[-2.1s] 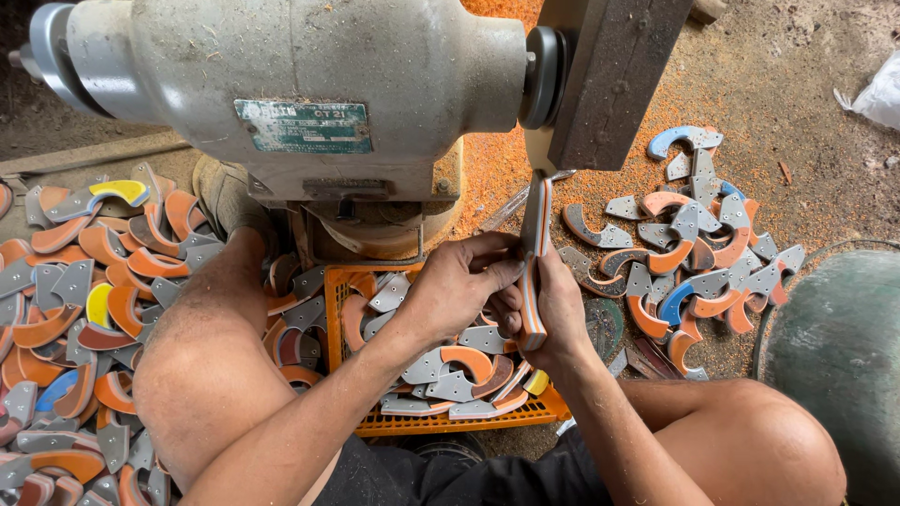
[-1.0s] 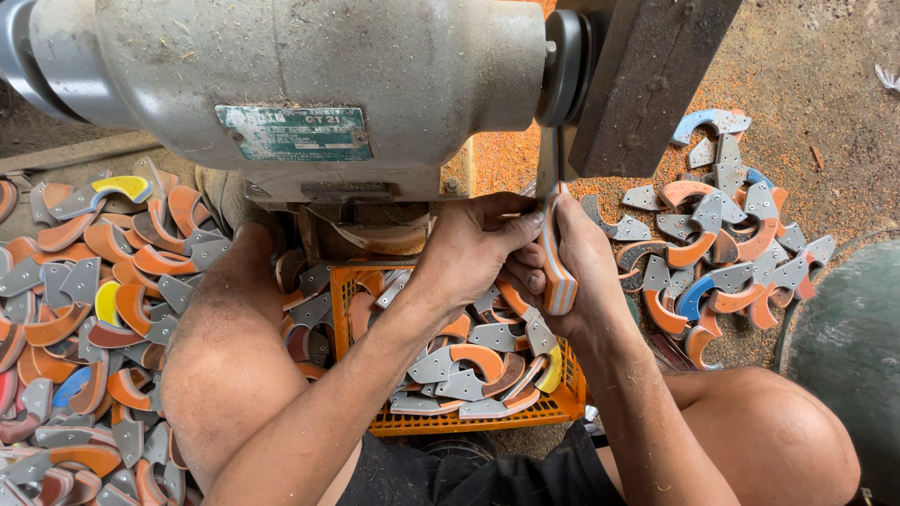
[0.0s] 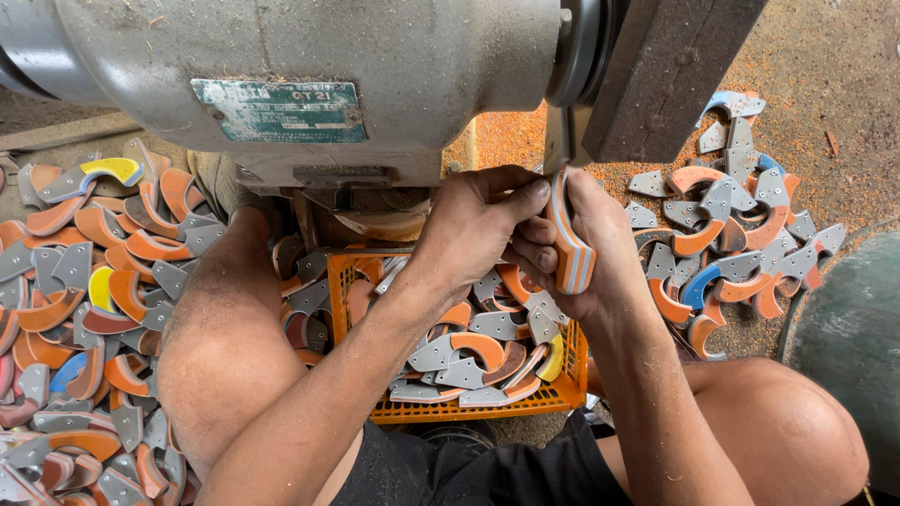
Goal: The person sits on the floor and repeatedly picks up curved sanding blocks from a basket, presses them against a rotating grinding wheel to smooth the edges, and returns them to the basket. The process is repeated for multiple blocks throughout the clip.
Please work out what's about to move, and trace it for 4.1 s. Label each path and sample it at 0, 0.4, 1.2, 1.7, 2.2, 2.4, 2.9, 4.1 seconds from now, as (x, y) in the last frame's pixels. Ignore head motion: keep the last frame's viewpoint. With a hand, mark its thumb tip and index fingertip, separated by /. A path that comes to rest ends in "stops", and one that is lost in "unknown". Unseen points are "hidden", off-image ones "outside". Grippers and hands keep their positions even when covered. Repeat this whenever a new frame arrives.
curved orange block with gray metal plate: (560, 194) (561, 191) (560, 184) (540, 209) (541, 263) (547, 257) (546, 235) (551, 208)
left hand: (542, 189)/(555, 194) (540, 185)/(554, 191) (547, 169)/(556, 189) (527, 204)/(523, 193) (550, 297)/(536, 240) (550, 285)/(531, 279) (547, 253)/(523, 267) (539, 203)/(528, 238)
right hand: (565, 165)/(546, 202) (562, 163)/(545, 200) (562, 147)/(546, 190) (566, 183)/(527, 207) (511, 275)/(501, 301) (513, 264)/(503, 297) (515, 246)/(507, 279) (522, 212)/(526, 249)

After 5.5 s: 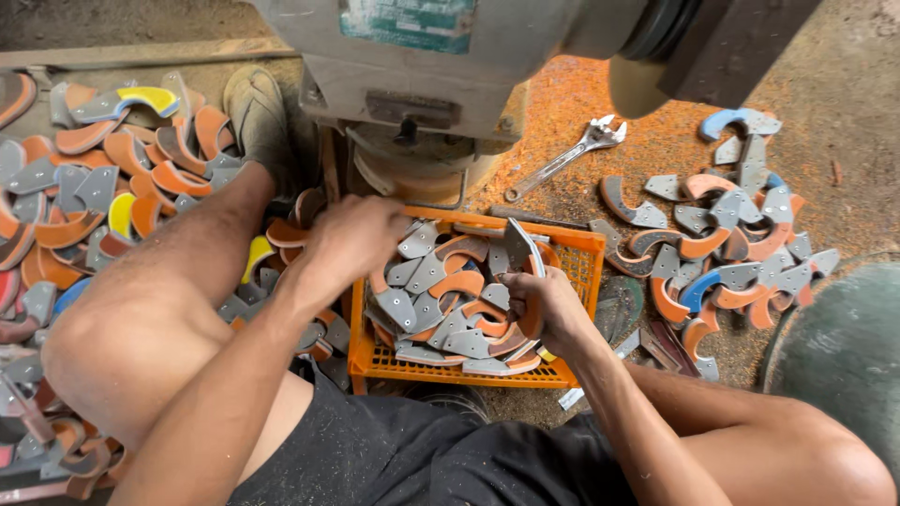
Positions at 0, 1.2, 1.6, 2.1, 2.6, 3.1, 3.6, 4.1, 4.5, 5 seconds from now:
curved orange block with gray metal plate: (532, 274) (693, 216) (680, 222) stops
curved orange block with gray metal plate: (436, 292) (436, 292) (464, 297) (540, 262) (565, 239) (595, 218) (608, 211) stops
left hand: (395, 223)/(394, 229) (502, 263)/(496, 252) (467, 290)/(488, 273) (513, 227)/(508, 231) (553, 211)/(539, 183) (585, 217)/(591, 237) (597, 208)/(603, 241) (600, 203)/(605, 239) stops
right hand: (505, 275)/(510, 281) (684, 227)/(709, 232) (576, 249)/(588, 243) (530, 298)/(540, 233) (546, 269)/(541, 277) (566, 231)/(556, 258) (574, 226)/(571, 258) (574, 222)/(573, 258) stops

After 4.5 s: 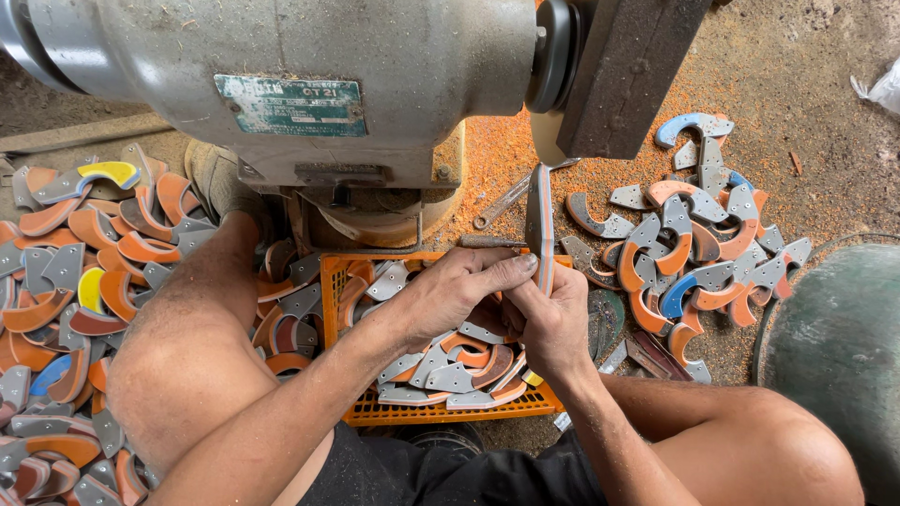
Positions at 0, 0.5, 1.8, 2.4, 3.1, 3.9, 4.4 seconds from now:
curved orange block with gray metal plate: (543, 254) (544, 252) (544, 234) (546, 226) (548, 216) (543, 217) (532, 272)
left hand: (524, 257)/(543, 283) (525, 254)/(538, 289) (523, 236)/(531, 284) (527, 227)/(532, 277) (527, 212)/(533, 266) (521, 207)/(536, 259) (525, 261)/(529, 250)
right hand: (512, 271)/(515, 305) (514, 270)/(520, 307) (512, 250)/(520, 287) (514, 243)/(520, 278) (518, 229)/(523, 262) (510, 238)/(512, 261) (549, 252)/(520, 270)

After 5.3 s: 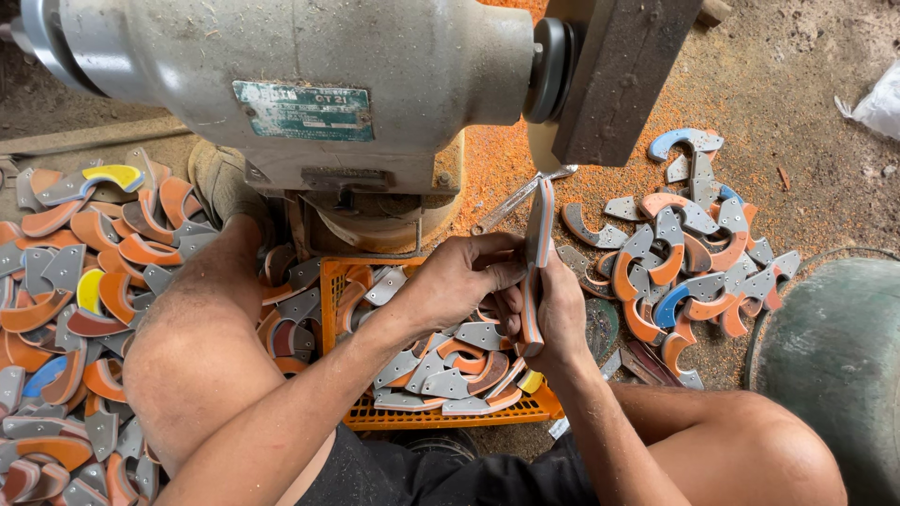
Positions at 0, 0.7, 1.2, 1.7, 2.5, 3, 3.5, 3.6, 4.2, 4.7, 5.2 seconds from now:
curved orange block with gray metal plate: (536, 264) (534, 261) (536, 258) (537, 249) (539, 241) (542, 233) (544, 226) (544, 223) (546, 216) (547, 208) (549, 202)
left hand: (523, 266)/(535, 253) (524, 257)/(535, 250) (524, 258)/(531, 251) (524, 251)/(533, 250) (525, 249)/(531, 248) (526, 245)/(533, 244) (529, 240)/(532, 239) (529, 237)/(533, 239) (532, 229)/(536, 232) (532, 220)/(539, 224) (532, 213)/(540, 217)
right hand: (552, 239)/(521, 279) (550, 236)/(520, 279) (547, 230)/(521, 281) (546, 229)/(522, 276) (540, 230)/(524, 261) (542, 226)/(524, 251) (550, 217)/(529, 254) (550, 217)/(529, 250) (549, 210)/(529, 231) (550, 197)/(537, 226) (554, 194)/(537, 224)

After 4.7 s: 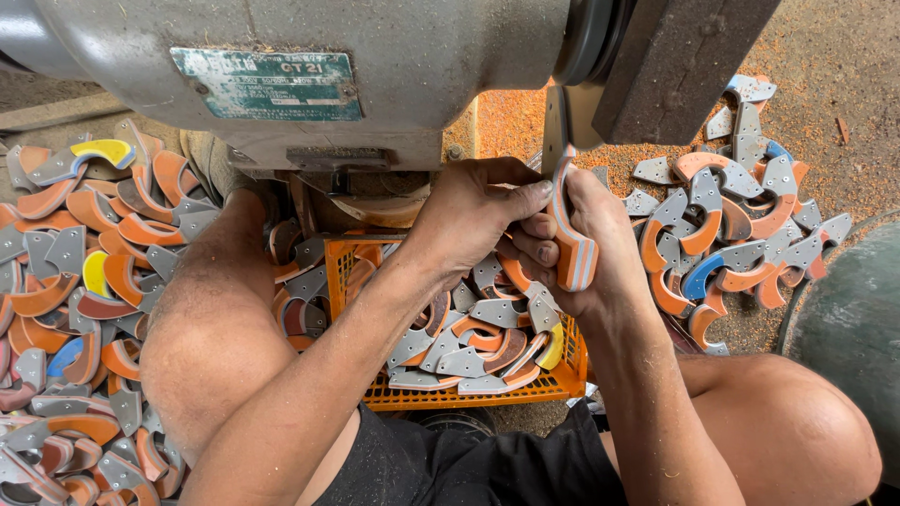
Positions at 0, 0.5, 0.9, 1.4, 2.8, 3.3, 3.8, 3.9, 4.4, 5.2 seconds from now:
curved orange block with gray metal plate: (561, 176) (563, 169) (544, 217) (547, 235) (554, 200) (555, 193) (559, 181) (559, 180) (561, 176) (564, 172)
left hand: (543, 190)/(551, 194) (543, 182)/(552, 186) (537, 223)/(542, 200) (530, 241)/(546, 238) (533, 203)/(543, 203) (532, 199)/(542, 197) (540, 189)/(550, 190) (540, 187)/(550, 190) (545, 177)/(556, 185) (548, 173)/(558, 184)
right hand: (565, 163)/(549, 198) (570, 159)/(549, 195) (551, 194)/(522, 229) (560, 214)/(530, 263) (567, 170)/(537, 227) (566, 169)/(534, 215) (569, 165)/(536, 205) (571, 161)/(538, 201) (577, 148)/(545, 201) (582, 146)/(547, 188)

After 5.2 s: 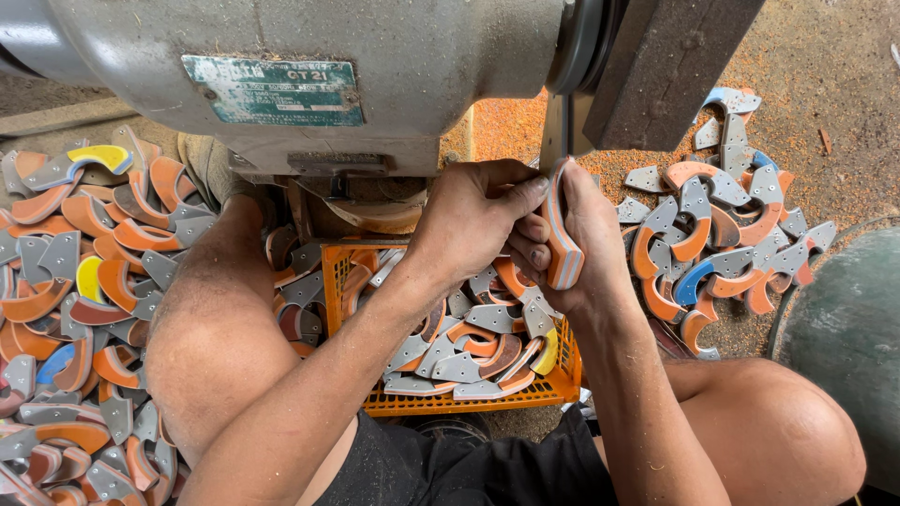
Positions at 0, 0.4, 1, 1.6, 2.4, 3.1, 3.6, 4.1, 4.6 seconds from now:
curved orange block with gray metal plate: (555, 183) (556, 180) (558, 176) (561, 169) (552, 163) (538, 257) (548, 240) (548, 233) (557, 187)
left hand: (540, 184)/(550, 194) (541, 178)/(550, 192) (543, 173)/(552, 192) (545, 167)/(556, 183) (534, 163)/(530, 190) (547, 300)/(524, 207) (553, 278)/(532, 272) (550, 265)/(522, 270) (550, 200)/(550, 222)
right hand: (573, 158)/(540, 199) (565, 161)/(540, 197) (562, 153)/(541, 185) (569, 128)/(543, 175) (555, 143)/(541, 186) (504, 280)/(499, 304) (514, 265)/(506, 293) (508, 253)/(500, 279) (528, 203)/(529, 237)

